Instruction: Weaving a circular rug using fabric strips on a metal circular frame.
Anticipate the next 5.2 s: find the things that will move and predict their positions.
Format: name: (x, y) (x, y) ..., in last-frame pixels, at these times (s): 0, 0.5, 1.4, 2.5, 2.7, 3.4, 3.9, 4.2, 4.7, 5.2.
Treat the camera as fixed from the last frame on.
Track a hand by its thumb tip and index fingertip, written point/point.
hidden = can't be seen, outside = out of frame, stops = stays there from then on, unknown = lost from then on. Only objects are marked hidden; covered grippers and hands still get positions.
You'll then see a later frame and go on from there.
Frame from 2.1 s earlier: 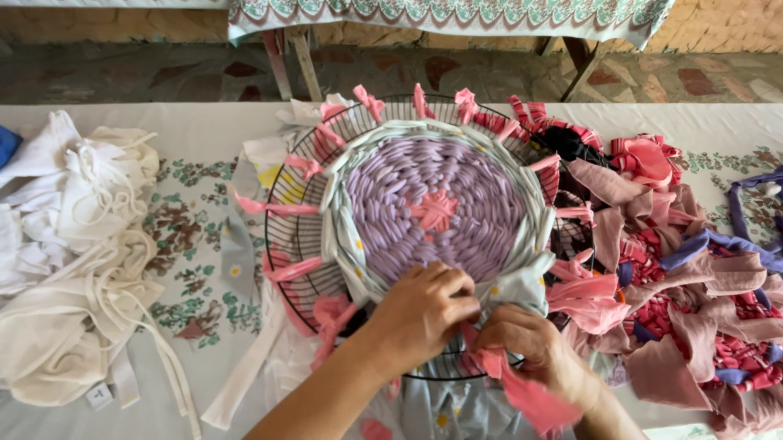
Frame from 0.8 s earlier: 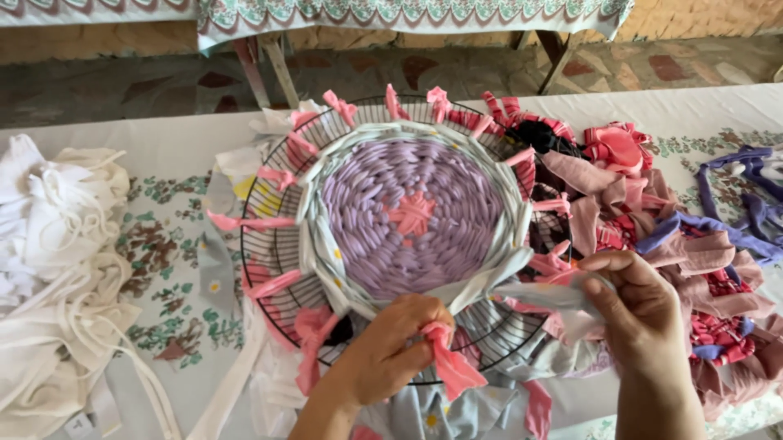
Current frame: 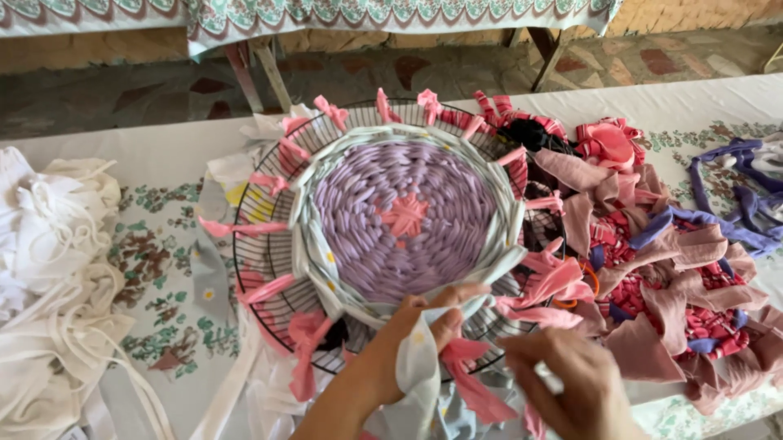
pale blue fabric strip: (422, 352) (424, 349) (450, 357) (437, 353) (426, 357) (436, 330) (423, 327) (424, 327) (451, 356) (474, 364)
pink fabric strip: (472, 381) (463, 398) (446, 268) (484, 324) (463, 329) (454, 325) (454, 320) (455, 319) (471, 319) (490, 318)
left hand: (459, 316)/(487, 294) (453, 316)/(456, 262) (439, 332)/(449, 316) (430, 340)/(450, 313) (401, 350)/(430, 331) (417, 330)/(426, 316) (393, 319)/(401, 315) (390, 318)/(399, 313) (468, 349)/(468, 348) (473, 337)/(472, 320)
right hand: (513, 363)/(506, 344) (457, 373)/(450, 352) (454, 293)/(449, 285) (476, 342)/(474, 335) (484, 335)/(482, 327) (479, 328)/(485, 311) (489, 325)/(481, 316) (492, 326)/(483, 317) (489, 332)/(484, 323) (489, 315)/(489, 310)

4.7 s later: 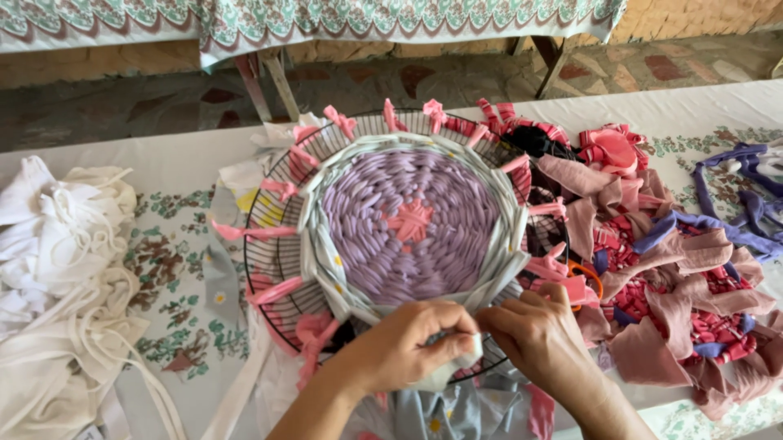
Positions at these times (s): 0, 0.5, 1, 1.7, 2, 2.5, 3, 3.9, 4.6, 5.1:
pale blue fabric strip: (453, 354) (476, 362) (479, 363) (526, 306) (466, 267) (456, 261) (452, 261) (440, 274) (482, 333) (499, 335)
pink fabric strip: (473, 318) (491, 317) (474, 318) (453, 333) (444, 323) (445, 313) (450, 312) (446, 306) (449, 310) (451, 312)
left hand: (469, 347)/(469, 346) (474, 336)/(473, 319) (473, 330)/(477, 319) (473, 340)/(464, 327) (459, 329)/(455, 314) (460, 319)/(458, 299) (444, 323)/(451, 306) (449, 309)/(449, 313) (445, 314)/(447, 313) (447, 317)/(446, 320)
right hand: (491, 331)/(485, 323) (490, 315)/(490, 309) (491, 319)/(490, 308) (544, 305)/(534, 297) (487, 315)/(509, 250) (471, 329)/(477, 314) (473, 322)/(472, 309) (456, 341)/(466, 317) (494, 342)/(493, 322) (527, 338)/(527, 311)

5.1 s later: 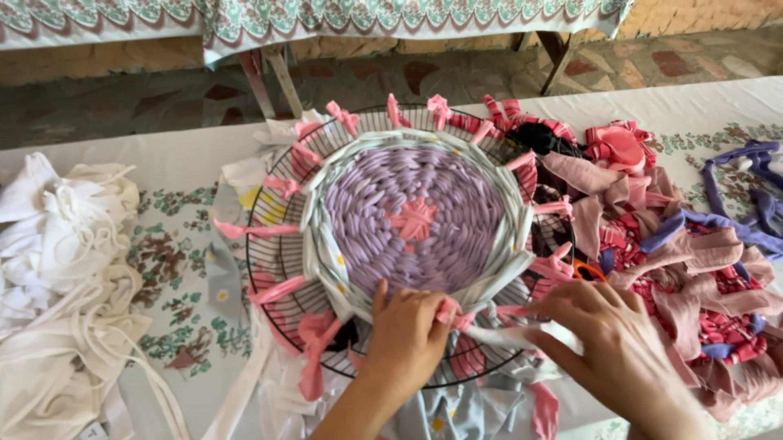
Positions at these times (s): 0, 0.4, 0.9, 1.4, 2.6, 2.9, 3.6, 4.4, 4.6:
pale blue fabric strip: (502, 337) (490, 326) (500, 320) (500, 331) (503, 328) (504, 328) (486, 319) (501, 327) (521, 332)
pink fabric strip: (453, 314) (445, 312) (437, 310) (468, 322) (466, 324) (460, 325) (462, 320) (470, 321) (442, 326)
left hand: (448, 318)/(448, 321) (435, 317)/(443, 316) (420, 316)/(429, 309) (458, 319)/(451, 315) (444, 321)/(444, 319) (432, 319)/(437, 318) (451, 324)/(443, 320) (457, 324)/(453, 329) (437, 357)/(433, 299)
right hand: (530, 341)/(530, 313) (483, 342)/(488, 332) (499, 340)/(506, 333) (498, 344)/(497, 333) (502, 327)/(514, 333) (510, 328)/(522, 340) (483, 331)/(470, 308) (491, 322)/(490, 314) (499, 335)/(508, 314)

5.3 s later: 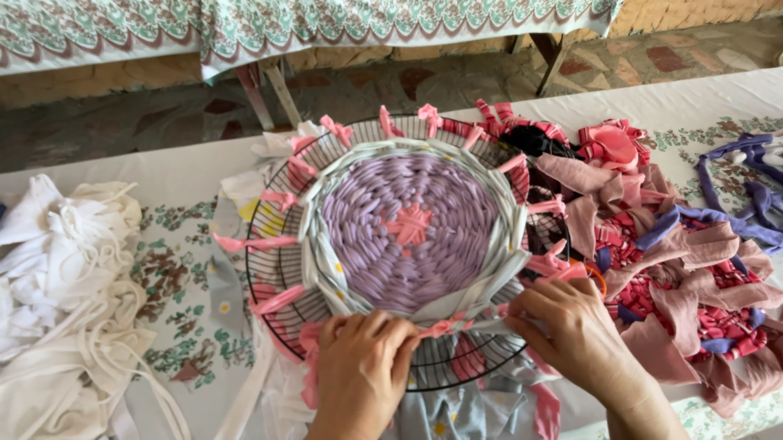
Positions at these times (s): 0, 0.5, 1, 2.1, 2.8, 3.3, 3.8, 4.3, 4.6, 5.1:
pale blue fabric strip: (494, 326) (534, 293) stops
pink fabric strip: (438, 329) (404, 340) (423, 321) (442, 306) stops
pink fabric strip: hidden (381, 373) (422, 382) (415, 372) (420, 375) (424, 375) (420, 370) (422, 375) (440, 370) (458, 398)
left hand: (415, 339)/(413, 340) (359, 348)/(360, 338) (408, 401)/(413, 390) (415, 397)/(404, 378) (413, 402)/(403, 386) (423, 400)/(420, 396) (416, 396)/(409, 376) (407, 388)/(403, 381) (455, 405)/(424, 343) (418, 378)/(438, 345)
right hand: (507, 323)/(519, 318) (438, 335)/(437, 328) (465, 321)/(460, 296) (421, 397)/(429, 393) (436, 391)/(437, 386) (442, 388)/(437, 380) (434, 400)/(428, 382) (441, 398)/(436, 383) (466, 398)/(454, 383) (483, 381)/(475, 375)

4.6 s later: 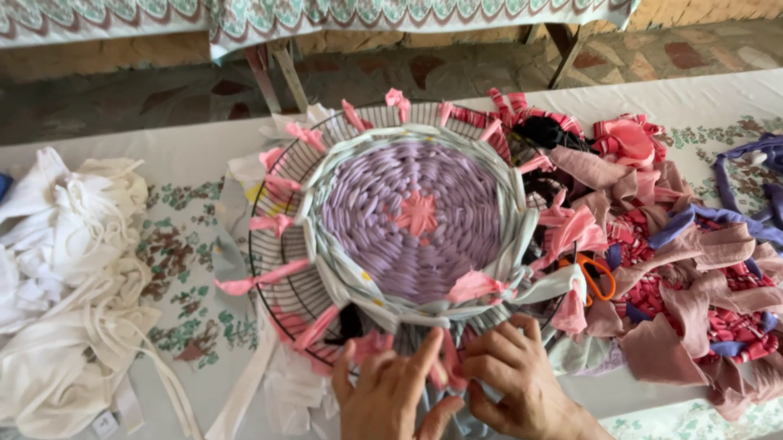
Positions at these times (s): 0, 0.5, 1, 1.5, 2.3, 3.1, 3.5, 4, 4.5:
pink fabric strip: (449, 361) (465, 388) (467, 387) (471, 378) (482, 372) (458, 350) (471, 387) (477, 363) (458, 376)
left hand: (462, 396)/(433, 332) (427, 368)/(449, 335) (449, 363)/(454, 364) (455, 364)/(455, 362) (461, 372)/(458, 370) (480, 372)/(478, 363) (452, 375)/(461, 355) (447, 356)/(450, 345) (418, 351)/(451, 321)
right hand: (472, 390)/(461, 374) (491, 373)/(483, 367) (477, 393)/(472, 367) (493, 372)/(485, 369) (487, 379)/(485, 365) (489, 380)/(479, 357) (493, 362)/(483, 352) (483, 375)/(480, 356) (467, 377)/(449, 359)

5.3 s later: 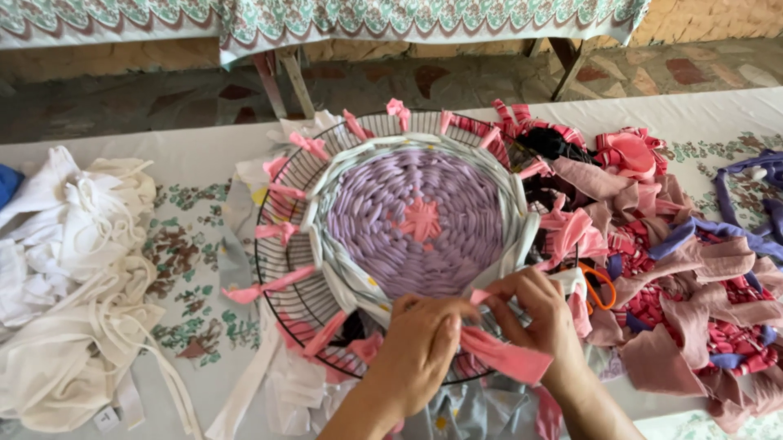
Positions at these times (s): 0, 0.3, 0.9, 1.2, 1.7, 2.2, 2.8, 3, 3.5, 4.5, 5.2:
pink fabric strip: (482, 296) (475, 310) (492, 287) (458, 281) (463, 284) (472, 317) (466, 306) (465, 309) (475, 312) (492, 311) (486, 319)
pink fabric strip: (504, 354) (490, 344) (474, 313) (468, 319) (482, 311) (495, 324) (495, 308) (496, 314) (491, 306) (496, 323) (510, 331)
left hand: (459, 322)/(475, 313) (479, 320)/(483, 309) (463, 327)/(460, 319) (467, 323)/(469, 314) (470, 308)/(466, 317) (452, 313)/(468, 311) (447, 304)/(454, 297) (439, 304)/(450, 296) (455, 326)/(456, 322) (484, 342)/(475, 333) (475, 338)/(487, 319)
right hand: (485, 308)/(488, 298) (480, 323)/(481, 314) (499, 294)/(490, 288) (463, 289)/(462, 278) (507, 307)/(516, 311) (491, 336)/(511, 343) (520, 332)/(494, 305) (519, 333)/(491, 314) (521, 336)/(481, 295) (513, 341)/(490, 325) (513, 336)/(506, 329)

